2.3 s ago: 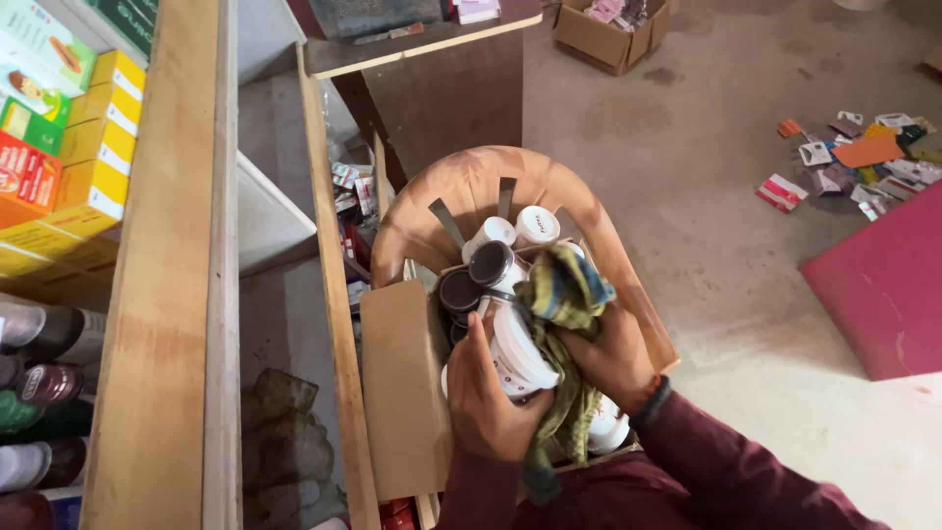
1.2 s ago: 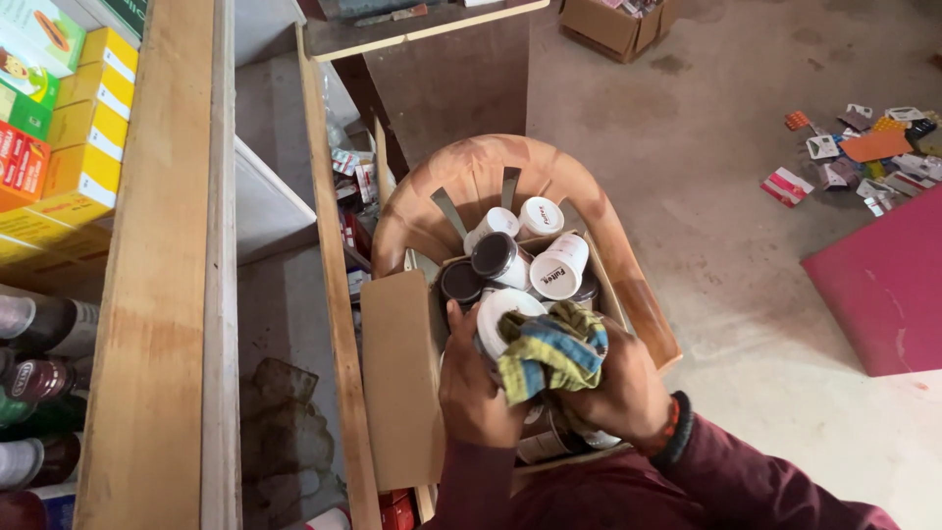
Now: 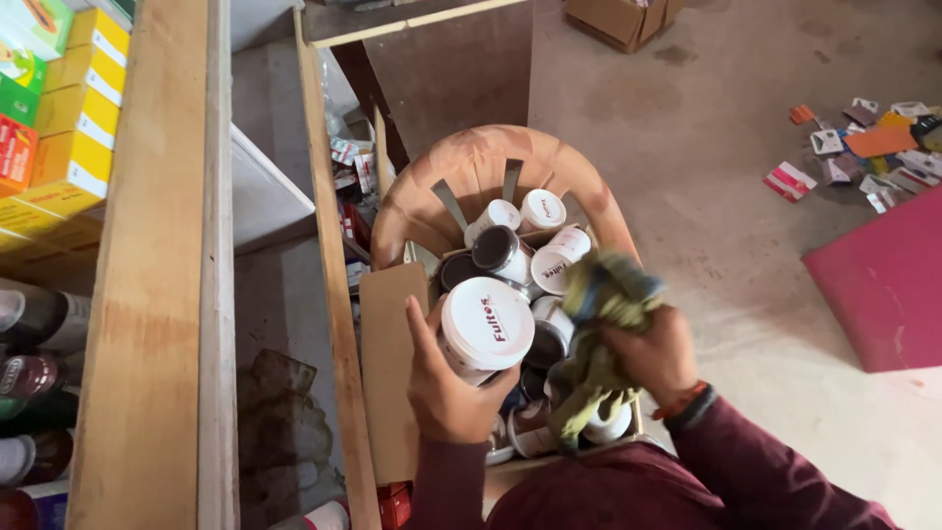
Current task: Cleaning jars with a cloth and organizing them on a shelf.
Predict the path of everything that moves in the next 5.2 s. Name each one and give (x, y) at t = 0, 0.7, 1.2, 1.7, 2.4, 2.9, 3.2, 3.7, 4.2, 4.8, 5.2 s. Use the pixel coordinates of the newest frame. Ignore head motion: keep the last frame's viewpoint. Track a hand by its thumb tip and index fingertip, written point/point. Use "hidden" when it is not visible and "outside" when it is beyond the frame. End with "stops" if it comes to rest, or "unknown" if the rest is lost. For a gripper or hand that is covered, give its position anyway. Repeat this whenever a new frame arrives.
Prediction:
green and blue checked cloth: (601, 324) (569, 360) (576, 316) (555, 312) (524, 350) (523, 388) (526, 365) (525, 397) (512, 361) (534, 405) (530, 364)
white Fultex jar: (484, 331) (493, 337) (502, 360) (505, 359) (465, 328) (467, 345) (452, 328) (450, 343) (443, 332) (468, 357) (476, 343)
left hand: (514, 364)/(411, 299) (519, 373)/(450, 300) (488, 355)/(442, 308) (477, 326)/(485, 300) (468, 344)/(472, 312) (427, 333)/(448, 314) (429, 340)/(452, 310) (412, 345)/(447, 301) (409, 363)/(446, 322) (442, 357)/(456, 328) (476, 344)/(477, 318)
right hand: (603, 330)/(606, 308) (576, 358)/(549, 323) (569, 347)/(582, 310) (545, 317)/(539, 293) (532, 395)/(509, 353) (522, 372)/(509, 368) (532, 401)/(517, 366) (527, 346)/(498, 346) (528, 401)/(504, 374) (539, 355)/(513, 365) (535, 381)/(520, 361)

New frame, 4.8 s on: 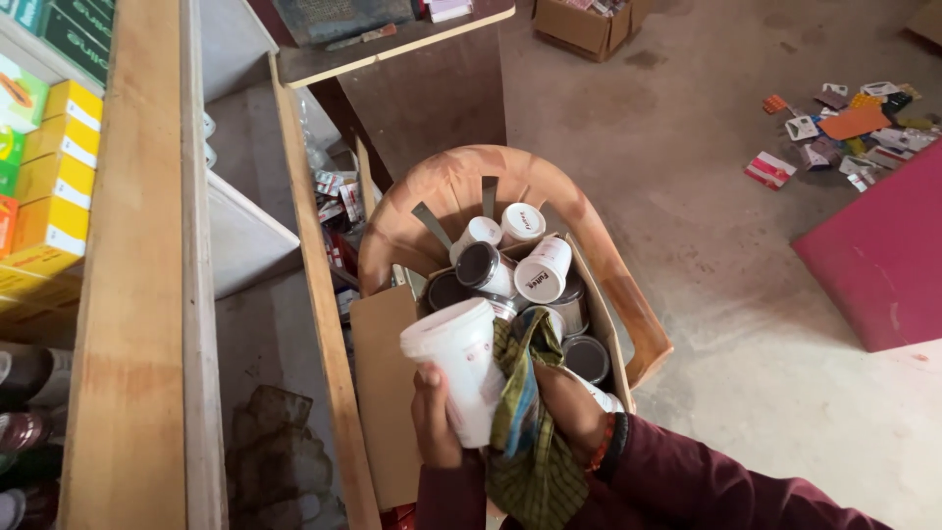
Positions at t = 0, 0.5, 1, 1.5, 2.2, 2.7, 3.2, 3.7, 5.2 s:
green and blue checked cloth: (530, 412) (518, 373) (541, 402) (494, 377) (560, 362) (509, 359) (581, 377) (505, 499) outside
white Fultex jar: (458, 371) (463, 356) (437, 356) (465, 328) (474, 338) (479, 384) (529, 445) outside hidden
left hand: (431, 373)/(445, 343) (463, 358)/(464, 332) (399, 357)/(425, 322) (518, 353)/(496, 326) (432, 340)/(467, 314) (486, 376)/(516, 343) (497, 452)/(501, 421) outside unknown
right hand: (530, 362)/(505, 374) (523, 389)/(508, 370) (542, 356)/(526, 348) (493, 384)/(502, 337) (563, 333)/(561, 322) (531, 371)/(521, 320) (587, 372)/(573, 360) (488, 485)/(478, 487) outside

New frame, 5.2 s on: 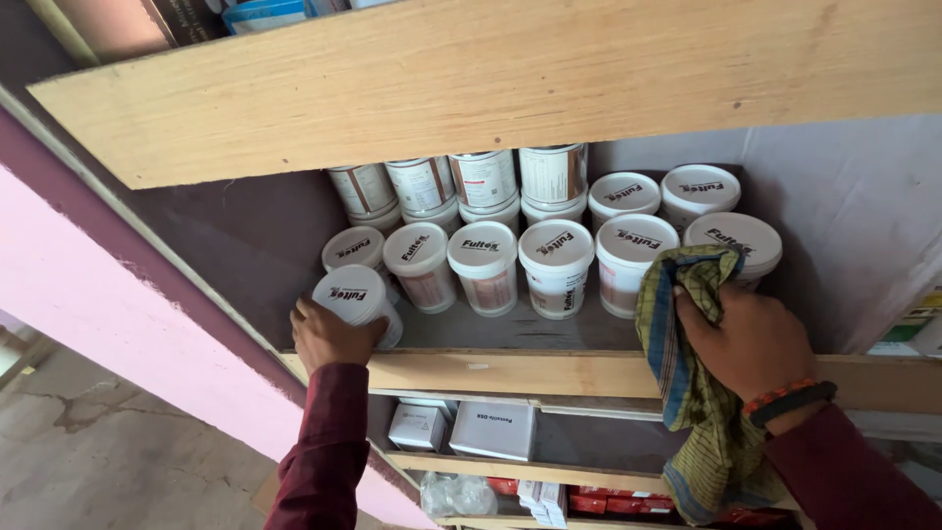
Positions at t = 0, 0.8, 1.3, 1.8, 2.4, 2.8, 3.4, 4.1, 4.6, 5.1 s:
green and blue checked cloth: (699, 375) (704, 380) (757, 383) outside outside outside outside outside outside outside
white Fultex jar: (358, 308) (347, 311) (344, 321) hidden hidden hidden hidden hidden hidden hidden
left hand: (384, 322)/(315, 297) (374, 330)/(301, 309) (382, 326)/(279, 308) outside outside outside outside outside outside outside
right hand: (680, 298)/(706, 313) (683, 299)/(707, 307) (796, 327)/(793, 322) outside outside outside outside outside outside outside

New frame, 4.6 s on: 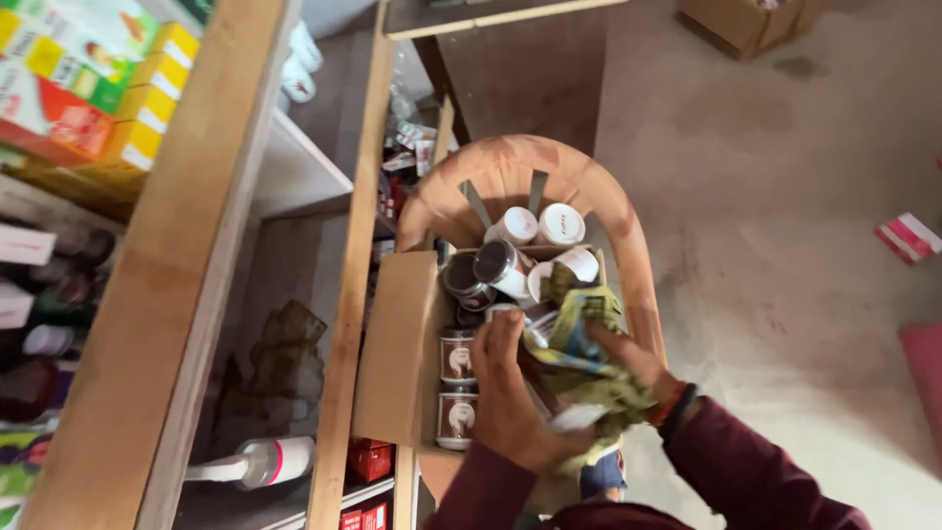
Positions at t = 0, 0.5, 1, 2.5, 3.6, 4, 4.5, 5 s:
green and blue checked cloth: (586, 361) (599, 364) (569, 360) (597, 370) (618, 375) (614, 367) (562, 337) (610, 398)
brown-labelled jar with dark lid: (542, 375) (551, 386) (543, 365) (548, 337) (574, 359) (552, 341) (544, 377) (541, 340)
left hand: (593, 421)/(513, 316) (596, 433)/(506, 329) (610, 423)/(530, 337) (589, 415)/(474, 286) (609, 421)/(523, 310) (564, 411)/(458, 306) (604, 424)/(520, 330) (569, 399)/(439, 304)
right hand: (587, 360)/(570, 330) (603, 347)/(592, 316) (575, 337)/(566, 313) (604, 306)/(573, 280) (619, 314)/(591, 307) (636, 330)/(598, 309) (563, 366)/(556, 321) (607, 330)/(576, 309)

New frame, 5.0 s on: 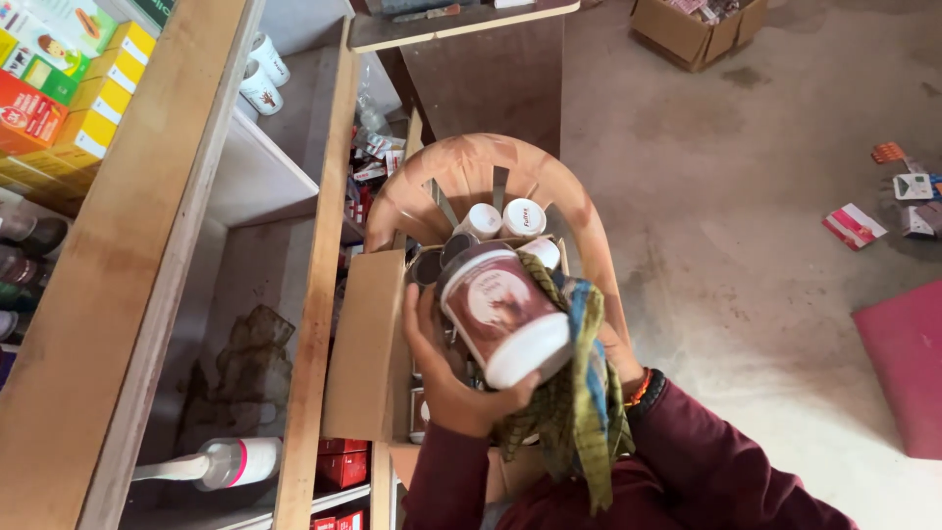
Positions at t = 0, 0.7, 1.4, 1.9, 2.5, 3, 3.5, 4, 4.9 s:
green and blue checked cloth: (581, 383) (551, 328) (525, 313) (593, 309) (523, 349) (571, 336) (527, 361) (563, 331) (603, 382)
brown-labelled jar with dark lid: (505, 317) (489, 332) (495, 342) (520, 340) (510, 340) (502, 339) (496, 333) (491, 328) (540, 342)
left hand: (536, 376)/(410, 290) (543, 393)/(444, 291) (467, 363)/(474, 300) (572, 418)/(497, 298) (487, 344)/(486, 312) (545, 378)/(507, 306) (512, 344)/(512, 326) (521, 359)/(506, 300) (590, 381)/(495, 299)
right hand: (576, 316)/(547, 299) (552, 330)/(542, 298) (518, 347)/(524, 284) (603, 287)/(596, 275) (530, 380)/(527, 328) (591, 287)/(580, 279) (547, 391)/(527, 313) (568, 286)/(558, 270) (616, 332)/(580, 322)

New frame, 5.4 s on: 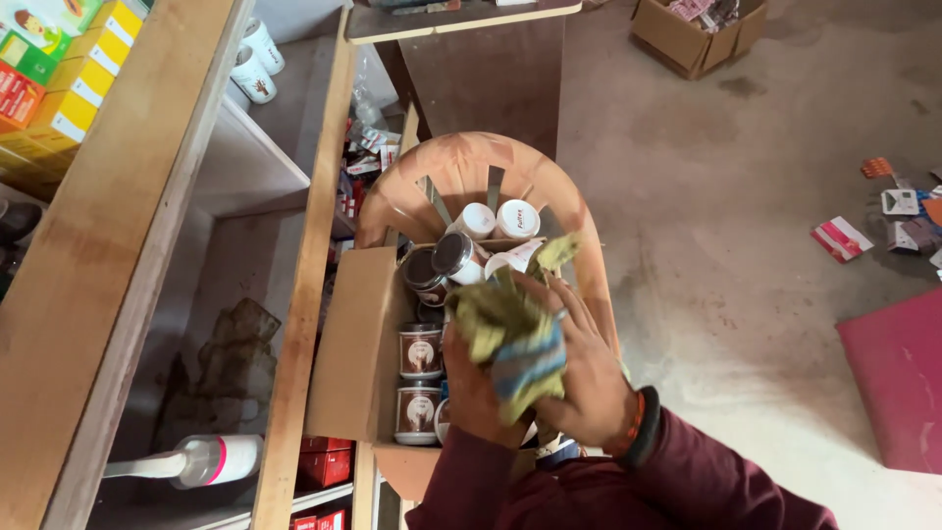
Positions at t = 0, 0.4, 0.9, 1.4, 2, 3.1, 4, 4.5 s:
green and blue checked cloth: (515, 339) (559, 329) (541, 292) (532, 313) (576, 359) (532, 333) (529, 302) (573, 309)
brown-labelled jar with dark lid: (517, 342) (504, 346) (503, 351) (478, 318) (465, 323) hidden (534, 361) (474, 317)
left hand: (536, 364)/(506, 305) (500, 376)/(488, 306) (523, 371)/(496, 303) (518, 353)/(491, 292) (493, 350)/(418, 285) (571, 378)/(515, 303) (564, 398)/(528, 317) (506, 344)/(432, 280)
right hand: (526, 381)/(506, 334) (553, 315)/(544, 304) (536, 318)/(523, 304) (536, 349)/(515, 320) (569, 314)/(571, 310) (520, 309)/(522, 273) (544, 251)/(538, 257) (625, 256)/(595, 266)

